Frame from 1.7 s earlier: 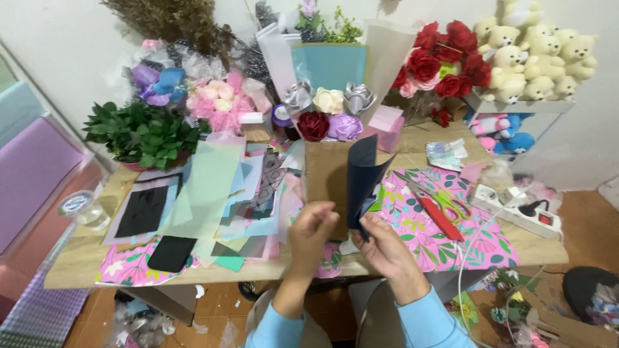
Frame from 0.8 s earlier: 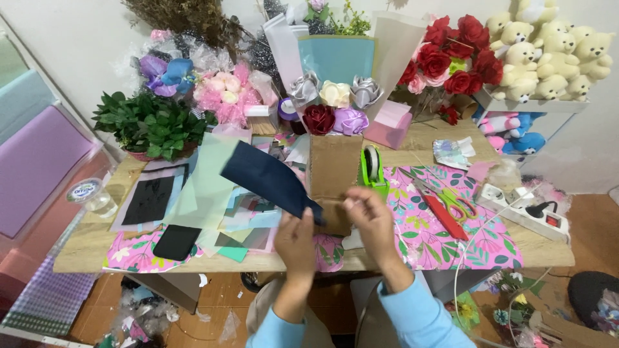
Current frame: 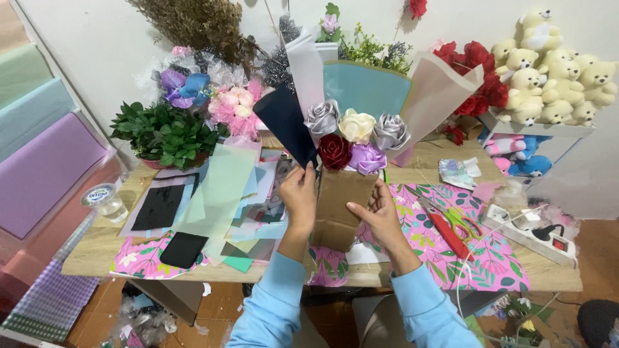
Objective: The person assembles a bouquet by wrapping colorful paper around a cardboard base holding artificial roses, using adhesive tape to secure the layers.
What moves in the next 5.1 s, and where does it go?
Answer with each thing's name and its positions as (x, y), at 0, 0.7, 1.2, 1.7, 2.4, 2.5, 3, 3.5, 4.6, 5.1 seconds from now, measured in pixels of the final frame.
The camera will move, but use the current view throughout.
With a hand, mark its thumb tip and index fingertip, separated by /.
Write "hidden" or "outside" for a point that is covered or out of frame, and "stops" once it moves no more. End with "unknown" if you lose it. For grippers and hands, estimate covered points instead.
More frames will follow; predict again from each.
navy blue wrapping paper: (286, 124) (287, 125) (286, 136) (291, 133) (343, 143) (382, 153) (448, 217) (448, 204) (443, 202) (432, 197)
satin rose bouquet on cardboard base: (351, 155) (353, 161) (357, 163) (366, 169) (413, 196) (434, 212) (429, 240) (396, 232) (407, 226) (401, 227)
left hand: (310, 166)/(313, 181) (317, 171)/(321, 171) (342, 191)/(324, 162) (350, 198)/(327, 165) (380, 229)/(364, 195) (399, 238)/(385, 199) (394, 242)/(407, 227) (387, 228)/(390, 226) (373, 243)/(380, 215) (380, 237)/(386, 214)
right hand: (347, 205)/(364, 174) (348, 208)/(367, 180) (349, 210)/(368, 180) (350, 217)/(366, 192) (365, 241)/(378, 220) (374, 253)/(379, 240) (403, 301)/(397, 294) (374, 187)/(380, 187) (386, 195)/(386, 200) (398, 220)/(398, 224)

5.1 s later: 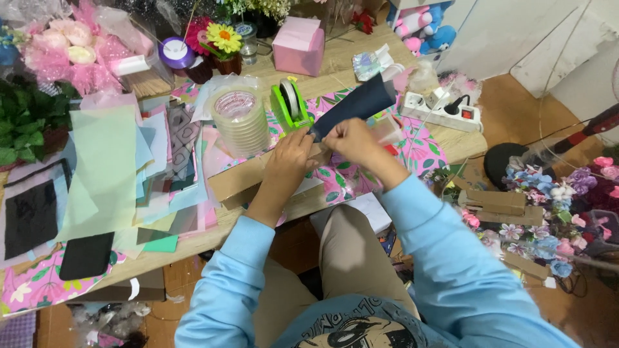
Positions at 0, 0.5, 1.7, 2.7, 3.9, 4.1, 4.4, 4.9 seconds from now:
navy blue wrapping paper: (354, 106) (355, 107) (365, 113) (365, 108) (364, 106) (366, 107) (380, 128) (385, 136)
satin rose bouquet on cardboard base: (329, 150) (341, 137) (332, 147) (329, 144) (328, 147) (329, 147) (329, 149) (325, 151)
left hand: (313, 165)/(312, 139) (313, 166)/(311, 140) (313, 156)/(317, 153) (310, 150)/(318, 147) (312, 147)/(317, 147) (314, 146)/(317, 148) (320, 162)/(324, 157) (326, 170)/(325, 166)
right hand: (326, 141)/(327, 146) (329, 154)/(326, 154) (314, 147)/(325, 152) (307, 122)/(316, 106) (310, 119)/(314, 113) (308, 116)/(312, 112) (303, 124)/(305, 128) (307, 140)/(306, 140)

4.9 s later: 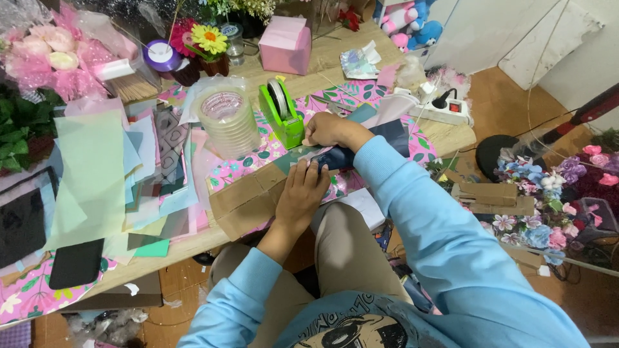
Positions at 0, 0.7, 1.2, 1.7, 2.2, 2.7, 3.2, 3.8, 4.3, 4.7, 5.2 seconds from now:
navy blue wrapping paper: (383, 138) (383, 143) (381, 124) (398, 148) (349, 143) (347, 146) (310, 170) (256, 162) (114, 206) (151, 213) (305, 241)
satin rose bouquet on cardboard base: (324, 155) (318, 155) (330, 154) (331, 150) (322, 152) (329, 158) (333, 157) (333, 169) (232, 169) (239, 180) (255, 188)
left hand: (325, 173)/(324, 170) (324, 170)/(324, 169) (323, 160)/(322, 153) (349, 192)/(333, 166) (323, 183)/(308, 171) (324, 187)/(319, 175) (307, 194)/(312, 189) (287, 201)/(290, 190) (235, 217)/(198, 219) (239, 227)/(194, 216) (242, 225)/(233, 219)
right hand: (305, 143)/(303, 143) (305, 140)/(304, 135) (308, 112)/(305, 104) (322, 176)/(332, 170) (327, 183)/(345, 155) (324, 187)/(339, 148) (332, 199)/(348, 167) (337, 204)/(353, 186) (326, 130)/(321, 121) (303, 122)/(307, 127) (313, 123)/(317, 118)

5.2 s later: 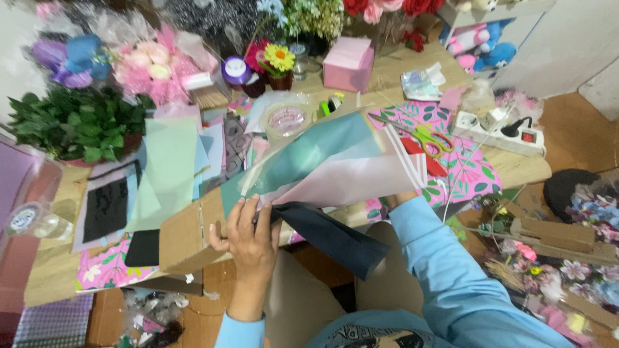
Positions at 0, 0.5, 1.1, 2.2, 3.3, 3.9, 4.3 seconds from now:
navy blue wrapping paper: (331, 237) (324, 236) (319, 242) (337, 233) (338, 235) (340, 230) (341, 229)
satin rose bouquet on cardboard base: (290, 181) (282, 199) (280, 208) (278, 215) stops
left hand: (275, 213)/(268, 206) (272, 218)/(278, 213) (292, 232)/(291, 217) (332, 214)/(328, 214) (331, 212)/(330, 212) (329, 209)/(328, 211) (330, 206)/(327, 208)
right hand: (352, 129)/(356, 125) (394, 157)/(406, 147) (353, 250)/(362, 229) (342, 215)/(341, 215) (346, 213)/(336, 210) (350, 214)/(338, 204) (349, 211)/(371, 173)

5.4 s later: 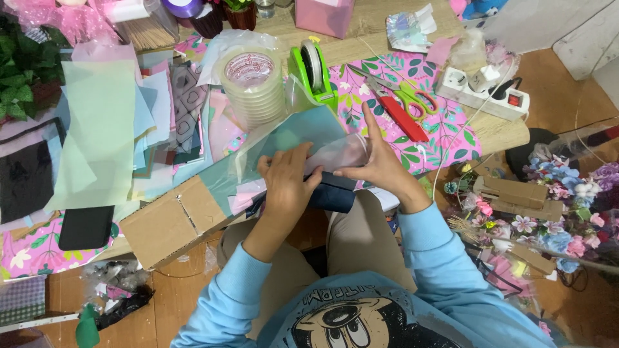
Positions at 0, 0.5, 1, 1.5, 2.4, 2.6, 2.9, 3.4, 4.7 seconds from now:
navy blue wrapping paper: (326, 193) (322, 199) (324, 200) (320, 202) (320, 200) (320, 200) (323, 199) (312, 202) outside
satin rose bouquet on cardboard base: (251, 174) (253, 175) (255, 174) (254, 174) (252, 175) (251, 175) (267, 174) (264, 177) (251, 18)
left hand: (319, 167)/(309, 148) (324, 181)/(328, 131) (326, 177)/(331, 123) (324, 180)/(334, 123) (319, 179)/(335, 127) (314, 176)/(335, 129) (297, 175)/(291, 130) (232, 227)/(223, 171) (277, 136)/(241, 100)
right hand: (330, 180)/(362, 99) (335, 174)/(357, 101) (336, 174)/(360, 103) (334, 193)/(354, 114) (339, 187)/(356, 113) (340, 184)/(357, 113) (351, 181)/(378, 110) (393, 147)/(407, 119) (277, 141)/(298, 92)

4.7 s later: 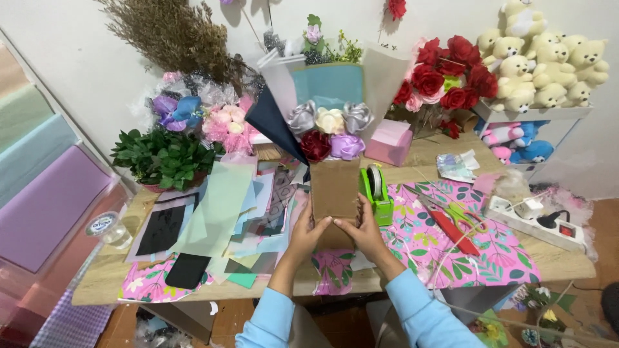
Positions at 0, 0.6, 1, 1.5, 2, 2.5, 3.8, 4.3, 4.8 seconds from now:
satin rose bouquet on cardboard base: (331, 145) (340, 145) (343, 144) (348, 143) (345, 146) (341, 149) (328, 140) stops
dark green wrapping paper with pale green back: hidden hidden hidden hidden hidden (270, 196) (345, 218) (361, 211) (368, 214)
left hand: (334, 219)/(314, 191) (330, 228)/(311, 203) (335, 237)/(312, 206) (284, 232)/(282, 228) (276, 226)/(273, 224) (249, 199)/(250, 203) (367, 277)/(313, 231) (384, 282)/(330, 220) (359, 262)/(326, 229)
right hand: (333, 223)/(354, 192) (342, 238)/(357, 209) (339, 244)/(358, 208) (352, 243)/(369, 212) (351, 240)/(369, 209) (346, 241)/(367, 208) (371, 246)/(371, 233) (387, 249)/(382, 235) (370, 249)/(370, 229)

